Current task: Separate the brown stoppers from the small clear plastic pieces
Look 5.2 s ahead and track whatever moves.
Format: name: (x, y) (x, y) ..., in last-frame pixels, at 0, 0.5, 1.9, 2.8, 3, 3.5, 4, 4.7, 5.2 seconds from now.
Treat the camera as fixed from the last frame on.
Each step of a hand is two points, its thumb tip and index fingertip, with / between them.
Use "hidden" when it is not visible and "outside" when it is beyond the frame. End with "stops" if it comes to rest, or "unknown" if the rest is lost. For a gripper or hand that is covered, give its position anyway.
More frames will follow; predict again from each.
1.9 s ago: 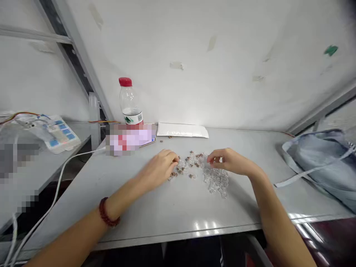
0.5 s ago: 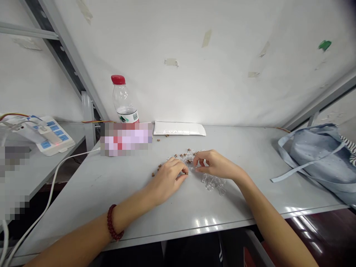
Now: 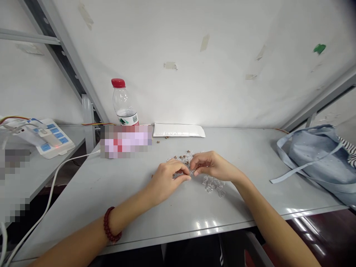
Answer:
small clear plastic piece: hidden hidden hidden (187, 167) (186, 172) (185, 171) (186, 173) (186, 168) (196, 156)
brown stopper: hidden hidden (161, 168) (179, 171) (181, 168) (183, 168) (184, 172) hidden hidden
left hand: (188, 176)/(190, 177) (195, 185)/(197, 176) (157, 168)/(161, 171) (178, 172)/(182, 175) (180, 169)/(184, 170) (182, 169)/(186, 171) (184, 173)/(186, 174) (172, 163)/(173, 167) (161, 168)/(161, 172)
right hand: (194, 173)/(192, 172) (195, 174)/(190, 161) (204, 175)/(198, 177) (190, 168)/(187, 162) (187, 175)/(187, 170) (187, 171)/(185, 172) (187, 173)/(186, 173) (188, 168)/(185, 170) (202, 158)/(198, 159)

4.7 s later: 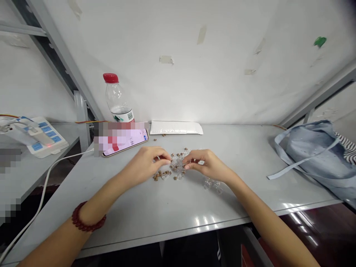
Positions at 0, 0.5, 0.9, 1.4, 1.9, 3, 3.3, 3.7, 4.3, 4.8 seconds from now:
small clear plastic piece: (183, 165) (193, 153) hidden hidden hidden hidden hidden hidden hidden hidden
small clear plastic piece: hidden hidden hidden (188, 160) (181, 215) hidden hidden (149, 192) (167, 154) (171, 153)
brown stopper: hidden hidden (161, 166) (175, 169) (175, 169) (163, 152) (164, 150) (164, 148) (166, 148) (170, 152)
left hand: (169, 160)/(170, 164) (158, 166)/(159, 170) (158, 164)/(158, 167) (173, 170)/(173, 173) (174, 170)/(174, 173) (162, 151)/(163, 153) (161, 151)/(163, 154) (163, 149)/(165, 149) (166, 148)/(167, 149) (171, 156)/(174, 152)
right hand: (186, 166)/(183, 167) (200, 155)/(196, 156) (207, 164)/(205, 164) (194, 161)/(191, 162) (199, 213)/(195, 204) (157, 189)/(150, 188) (167, 182)/(148, 188) (155, 185)/(152, 187) (168, 156)/(162, 156) (172, 153)/(166, 157)

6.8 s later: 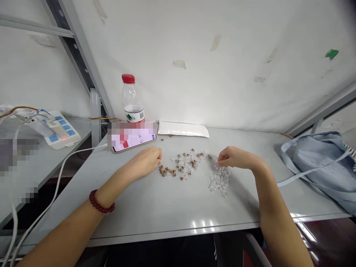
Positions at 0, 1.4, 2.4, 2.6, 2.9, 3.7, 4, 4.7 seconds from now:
small clear plastic piece: (216, 165) (190, 156) (188, 160) (188, 162) (185, 164) hidden hidden hidden
small clear plastic piece: hidden hidden hidden hidden hidden hidden (210, 173) (187, 167)
left hand: (158, 160)/(157, 163) (182, 157)/(182, 161) (187, 163)/(188, 169) (189, 167)/(187, 169) (186, 167)/(183, 170) (168, 172)/(169, 169) (170, 168)/(169, 171) (189, 167)/(185, 167)
right hand: (218, 164)/(222, 167) (192, 156)/(193, 155) (188, 156)/(187, 161) (188, 160)/(186, 163) (186, 162)/(186, 163) (214, 175)/(213, 172) (214, 178)/(210, 176) (189, 168)/(184, 169)

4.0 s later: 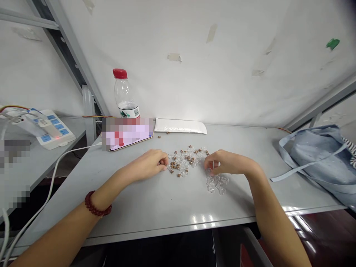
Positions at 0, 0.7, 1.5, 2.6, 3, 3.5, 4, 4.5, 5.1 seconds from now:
small clear plastic piece: (207, 170) (184, 164) (184, 169) (200, 151) hidden hidden hidden hidden hidden
small clear plastic piece: hidden hidden hidden hidden hidden (202, 166) (197, 165) (188, 169) (186, 173)
left hand: (166, 166)/(165, 169) (185, 164)/(181, 164) (187, 172)/(173, 170) (176, 158)/(175, 159) (175, 169)/(176, 170) (175, 163)/(174, 167) (183, 169)/(184, 172) (186, 172)/(185, 173) (186, 173)/(178, 173)
right hand: (211, 174)/(207, 172) (185, 166)/(181, 166) (185, 168)/(180, 173) (203, 152)/(204, 156) (211, 181)/(206, 174) (206, 171)/(204, 170) (205, 173)/(199, 172) (194, 173)/(188, 173) (189, 172)/(185, 173)

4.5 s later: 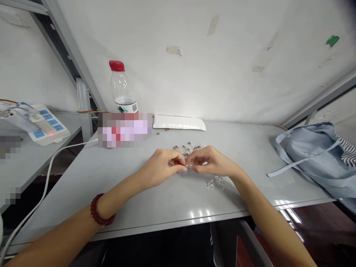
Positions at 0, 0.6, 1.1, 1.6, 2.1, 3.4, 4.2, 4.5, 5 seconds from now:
small clear plastic piece: (187, 165) (186, 169) (195, 156) hidden hidden hidden hidden hidden hidden
small clear plastic piece: hidden hidden hidden hidden hidden (180, 146) (181, 156) (181, 157) (184, 149)
left hand: (186, 168)/(185, 169) (185, 169)/(177, 169) (175, 163)/(176, 163) (170, 160)/(172, 164) (172, 158)/(170, 161) (180, 156)/(175, 153) (184, 162)/(175, 161) (188, 163)/(174, 163) (168, 159)/(167, 164)
right hand: (194, 169)/(187, 169) (189, 168)/(185, 169) (197, 157)/(194, 155) (215, 191)/(207, 183) (214, 178)/(211, 176) (182, 145)/(182, 144) (181, 154)/(181, 154) (182, 156)/(182, 155) (186, 150)/(186, 152)

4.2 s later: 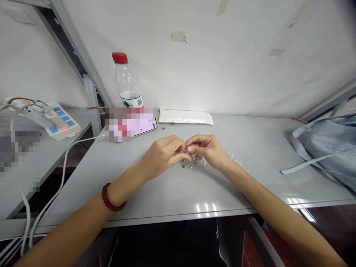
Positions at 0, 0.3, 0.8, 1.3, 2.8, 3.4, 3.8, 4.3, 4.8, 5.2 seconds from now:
small clear plastic piece: hidden hidden hidden (235, 181) (188, 148) (189, 153) (189, 153) (185, 151) (199, 138) hidden
left hand: (190, 157)/(180, 155) (194, 158)/(180, 158) (173, 154)/(172, 158) (173, 155)/(172, 157) (186, 150)/(185, 150) (189, 157)/(186, 157) (189, 156)/(187, 157) (186, 153)/(182, 155) (182, 150)/(180, 155) (184, 148)/(184, 151)
right hand: (186, 149)/(186, 149) (188, 151)/(187, 150) (191, 145)/(192, 147) (236, 183)/(239, 183) (189, 148)/(187, 146) (190, 151)/(187, 151) (192, 152)/(188, 152) (187, 153)/(182, 152) (205, 139)/(199, 137) (200, 136)/(197, 134)

